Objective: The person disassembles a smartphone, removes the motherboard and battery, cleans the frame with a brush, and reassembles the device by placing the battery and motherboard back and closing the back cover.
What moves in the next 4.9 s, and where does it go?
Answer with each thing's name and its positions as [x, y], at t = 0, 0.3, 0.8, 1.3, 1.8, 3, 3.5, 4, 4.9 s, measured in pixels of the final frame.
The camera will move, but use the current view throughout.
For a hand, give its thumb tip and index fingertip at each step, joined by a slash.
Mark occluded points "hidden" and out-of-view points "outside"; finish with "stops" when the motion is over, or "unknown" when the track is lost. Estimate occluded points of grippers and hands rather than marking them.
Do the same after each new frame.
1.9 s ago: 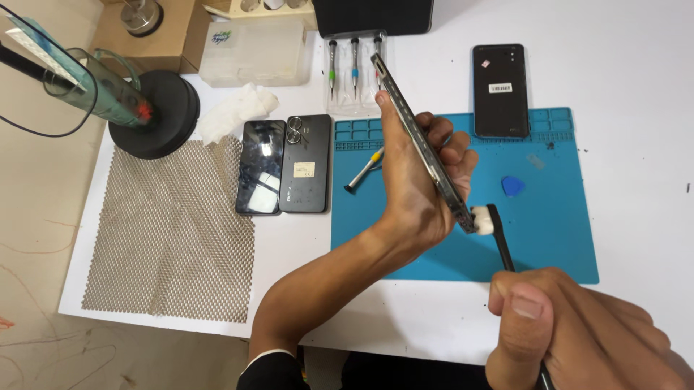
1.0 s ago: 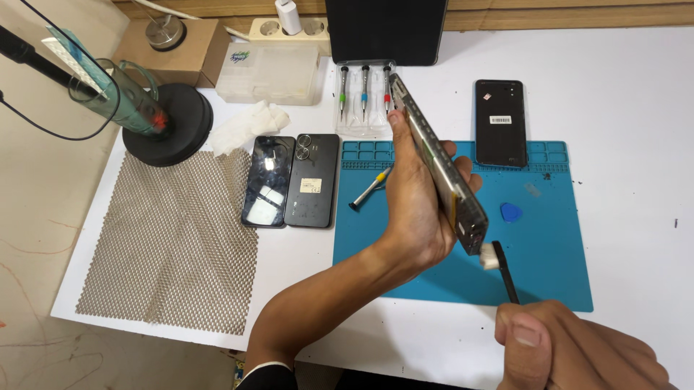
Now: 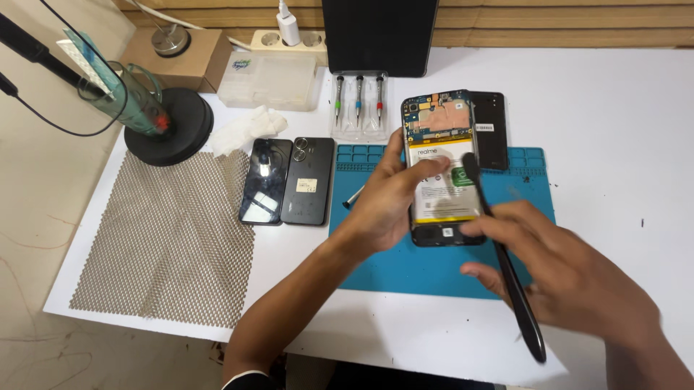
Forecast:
smartphone body with battery and motherboard: [442, 169] [417, 180] [410, 204] [413, 210] [417, 200] [424, 204] [434, 198] stops
black brush with white bristles: [505, 260] [481, 200] [486, 206] [489, 204] [476, 214] [486, 206] [467, 215] [479, 206] [483, 207]
left hand: [442, 162]/[434, 127] [421, 177]/[401, 141] [420, 173]/[416, 175] [427, 180]/[424, 183] [427, 182]/[414, 174] [437, 193]/[423, 173] [440, 203]/[428, 176] [439, 197]/[415, 204] [442, 199]/[421, 202]
right hand: [470, 281]/[471, 230] [493, 224]/[461, 182] [474, 200]/[465, 197] [481, 196]/[477, 208] [469, 211]/[467, 215] [473, 198]/[474, 207] [457, 209]/[462, 212] [468, 201]/[472, 210] [474, 198]/[478, 222]

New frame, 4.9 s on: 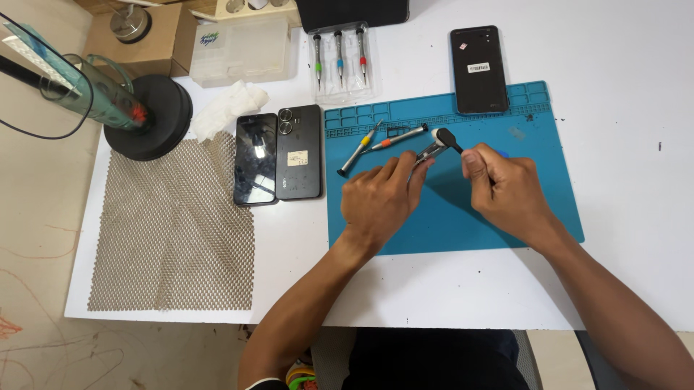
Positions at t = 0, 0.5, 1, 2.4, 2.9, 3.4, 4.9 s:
smartphone body with battery and motherboard: [423, 157] [426, 152] [429, 152] [408, 175] [419, 171] [415, 126] [439, 123]
black brush with white bristles: [475, 165] [510, 160] [505, 159] [559, 143] [551, 189] stops
black phone back cover with barcode sticker: [478, 70] [478, 70] [478, 70] [478, 70] [478, 70] [492, 69] [455, 125]
left hand: [430, 162]/[408, 169] [427, 162]/[406, 166] [431, 162]/[410, 164] [414, 170]/[397, 138] [423, 176]/[425, 129] [420, 117]/[420, 84] [421, 101]/[451, 94]
right hand: [464, 157]/[471, 182] [478, 146]/[483, 175] [481, 148]/[484, 179] [551, 119]/[561, 113] [516, 92]/[528, 82] [506, 70]/[510, 68] [462, 135]/[470, 103]

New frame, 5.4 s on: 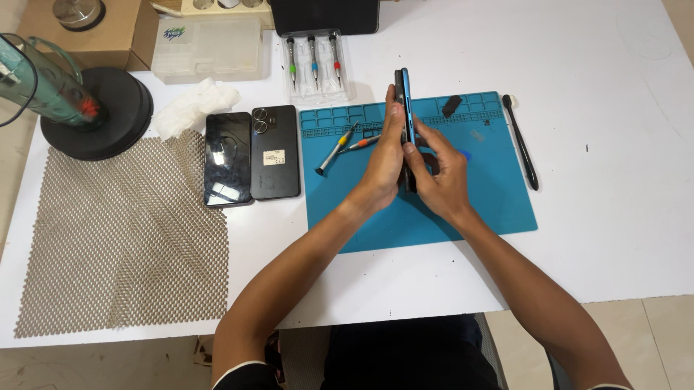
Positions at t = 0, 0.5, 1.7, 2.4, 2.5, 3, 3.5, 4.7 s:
smartphone body with battery and motherboard: [399, 130] [406, 131] [425, 153] [440, 143] [443, 141] [444, 113] [424, 99] [401, 121]
black phone back cover with barcode sticker: [409, 128] [411, 132] hidden [441, 122] [444, 118] hidden hidden hidden
left hand: [395, 109]/[393, 89] [402, 109]/[393, 83] [429, 129]/[423, 98] [430, 140]/[424, 146] [424, 137]/[424, 140] [410, 113]/[422, 115] [393, 110]/[407, 107] [397, 126]/[377, 146]
right hand: [408, 147]/[410, 116] [401, 158]/[408, 122] [456, 132]/[454, 150] [486, 112]/[471, 114] [496, 105]/[481, 108] [436, 138]/[447, 174] [413, 155]/[414, 174] [416, 151]/[426, 151]

